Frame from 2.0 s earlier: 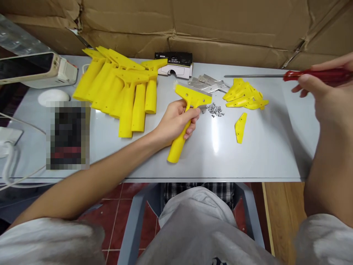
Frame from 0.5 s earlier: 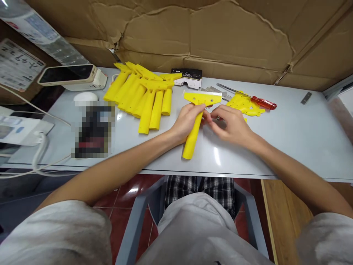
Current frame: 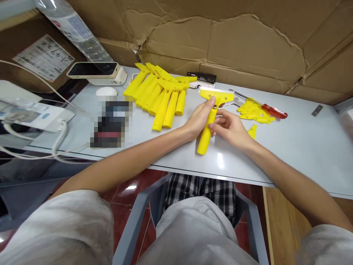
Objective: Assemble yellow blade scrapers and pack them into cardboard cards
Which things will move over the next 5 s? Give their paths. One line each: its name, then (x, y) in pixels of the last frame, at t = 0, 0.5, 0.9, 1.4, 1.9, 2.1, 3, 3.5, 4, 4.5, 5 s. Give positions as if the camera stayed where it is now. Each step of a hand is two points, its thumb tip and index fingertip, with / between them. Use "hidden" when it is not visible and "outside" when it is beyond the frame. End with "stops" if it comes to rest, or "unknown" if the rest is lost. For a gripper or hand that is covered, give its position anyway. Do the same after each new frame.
yellow blade scraper: (211, 118) (233, 109) (227, 115) (237, 113) (227, 127) (225, 130) (225, 135) stops
small metal screw: hidden hidden hidden (215, 97) hidden hidden hidden hidden hidden hidden (216, 111)
left hand: (215, 91)/(224, 106) (209, 112)/(214, 111) (208, 112)/(209, 115) (215, 99)/(212, 103) (221, 98)/(215, 103) (222, 102)/(215, 105) (226, 110)/(218, 111) (223, 111)/(218, 105) (219, 110)/(217, 106) stops
right hand: (205, 129)/(208, 116) (226, 115)/(231, 109) (222, 120)/(225, 113) (233, 107)/(222, 108) (220, 120)/(213, 121) (217, 126)/(211, 125) (215, 127)/(210, 129) (216, 124)/(211, 129) (215, 125)/(208, 128) (214, 127)/(210, 130) (214, 127)/(211, 132)

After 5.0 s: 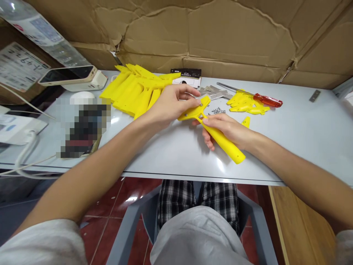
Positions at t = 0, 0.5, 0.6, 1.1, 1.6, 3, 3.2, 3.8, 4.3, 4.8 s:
yellow blade scraper: (212, 130) (212, 130) (212, 130) (212, 128) (218, 122) (215, 125) (214, 126) (217, 124) stops
small metal screw: (201, 104) (201, 102) (202, 101) (189, 129) (175, 158) hidden hidden (202, 88) (211, 87) hidden
left hand: (201, 102)/(200, 98) (205, 102)/(201, 98) (206, 102)/(201, 99) (206, 96)/(201, 101) (197, 89)/(194, 88) (219, 74)/(208, 93) (222, 73)/(210, 82) (208, 94)/(209, 86) (216, 87)/(207, 85) (213, 98)/(218, 89)
right hand: (197, 121)/(197, 128) (197, 121)/(201, 130) (197, 121)/(203, 132) (196, 121)/(199, 129) (207, 108)/(198, 115) (202, 114)/(197, 120) (202, 114)/(196, 121) (204, 113)/(198, 119) stops

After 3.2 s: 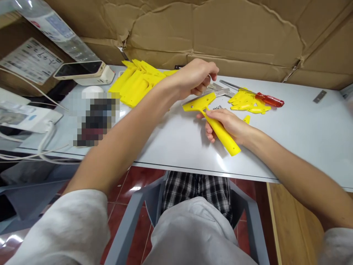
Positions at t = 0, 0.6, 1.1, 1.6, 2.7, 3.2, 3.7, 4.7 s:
yellow blade scraper: (214, 124) (217, 122) (215, 121) (215, 121) (215, 121) (220, 110) (217, 108) (202, 99)
small metal screw: hidden (205, 87) (213, 86) hidden (210, 94) hidden hidden hidden
left hand: (223, 72)/(212, 81) (210, 93)/(210, 85) (217, 86)/(208, 84) (213, 97)/(219, 88) (214, 98)/(211, 89) (219, 83)/(212, 82) (217, 115)/(225, 97) (215, 89)/(214, 79)
right hand: (203, 112)/(197, 118) (205, 111)/(199, 117) (204, 111)/(199, 116) (204, 110)/(199, 116) (206, 108)/(199, 115) (215, 93)/(212, 100) (219, 98)/(213, 100) (233, 100)/(231, 101)

